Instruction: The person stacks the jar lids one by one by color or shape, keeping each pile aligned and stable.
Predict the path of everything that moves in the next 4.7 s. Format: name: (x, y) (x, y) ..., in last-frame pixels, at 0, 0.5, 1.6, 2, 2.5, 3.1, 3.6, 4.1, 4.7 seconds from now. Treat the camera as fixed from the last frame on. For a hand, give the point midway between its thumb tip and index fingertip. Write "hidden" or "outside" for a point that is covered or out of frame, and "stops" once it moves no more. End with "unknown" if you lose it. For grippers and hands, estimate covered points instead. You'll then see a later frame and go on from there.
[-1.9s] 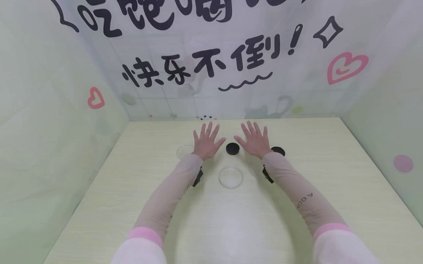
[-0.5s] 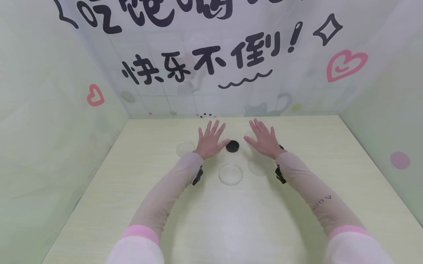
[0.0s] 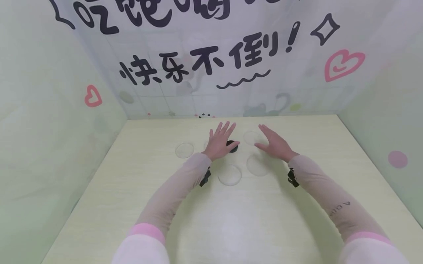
large clear round lid: (258, 164) (258, 164) (258, 164) (258, 164) (258, 165) (258, 165) (253, 158) (241, 152) (220, 151)
left hand: (238, 132) (249, 138) (255, 155) (252, 157) (251, 158) (251, 156) (246, 150) (234, 146) (210, 145)
right hand: (259, 135) (266, 144) (268, 157) (268, 158) (268, 158) (269, 157) (264, 150) (251, 145) (228, 144)

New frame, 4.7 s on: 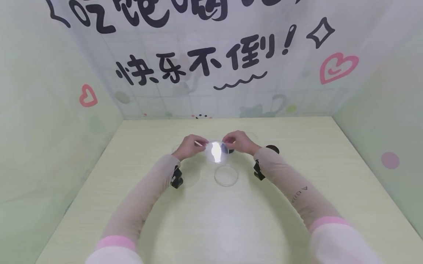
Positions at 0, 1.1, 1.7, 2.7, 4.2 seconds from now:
large clear round lid: (217, 152) (190, 164) (186, 170) stops
left hand: (207, 146) (180, 159) (177, 165) stops
right hand: (225, 144) (198, 157) (195, 163) stops

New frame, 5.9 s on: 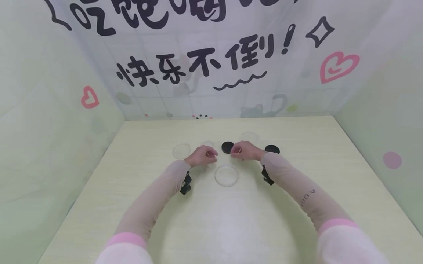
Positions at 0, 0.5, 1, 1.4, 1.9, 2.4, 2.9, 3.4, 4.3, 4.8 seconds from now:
clear round lid with thick rim: (226, 175) (226, 175) (226, 175) (226, 175) (226, 174) (226, 174) (226, 173) (226, 173) (227, 171) (222, 167)
right hand: (232, 156) (234, 163) (233, 165) (233, 166) (233, 165) (232, 165) (232, 165) (232, 165) (232, 161) (226, 155)

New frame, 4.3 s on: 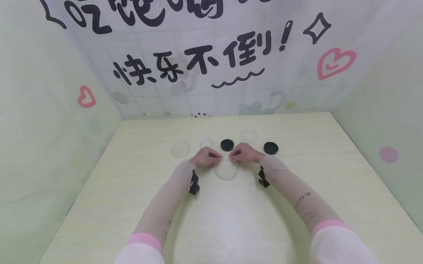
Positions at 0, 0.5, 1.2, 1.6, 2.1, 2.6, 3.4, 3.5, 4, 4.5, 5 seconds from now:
clear round lid with thick rim: (226, 169) (221, 165) (207, 162) (199, 164) (191, 167) (188, 169) stops
left hand: (221, 160) (215, 155) (202, 153) (194, 155) (186, 157) (182, 160) stops
right hand: (231, 159) (225, 154) (212, 152) (204, 154) (197, 157) (193, 160) stops

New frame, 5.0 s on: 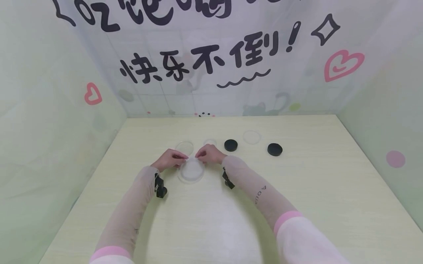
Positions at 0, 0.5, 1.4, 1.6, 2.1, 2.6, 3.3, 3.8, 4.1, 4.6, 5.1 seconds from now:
left hand: (186, 161) (186, 161) (182, 157) (178, 153) (172, 147) (173, 147) (176, 150) (176, 150) (176, 150) (176, 150) (178, 146)
right hand: (197, 159) (198, 160) (198, 157) (198, 154) (193, 146) (191, 145) (192, 147) (193, 148) (192, 146) (192, 146) (194, 142)

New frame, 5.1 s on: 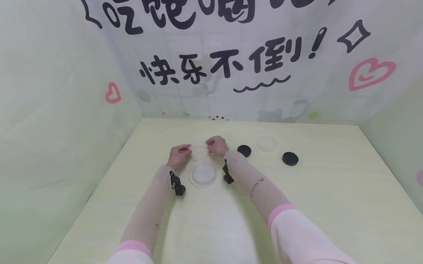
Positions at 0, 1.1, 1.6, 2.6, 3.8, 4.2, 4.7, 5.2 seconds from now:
medium clear round lid: (200, 150) (202, 155) (203, 162) (204, 171) stops
left hand: (191, 149) (194, 151) (196, 157) (196, 165) (197, 166) (197, 166) (197, 163) (205, 157)
right hand: (207, 145) (210, 149) (210, 155) (210, 164) (211, 165) (210, 164) (212, 162) (227, 157)

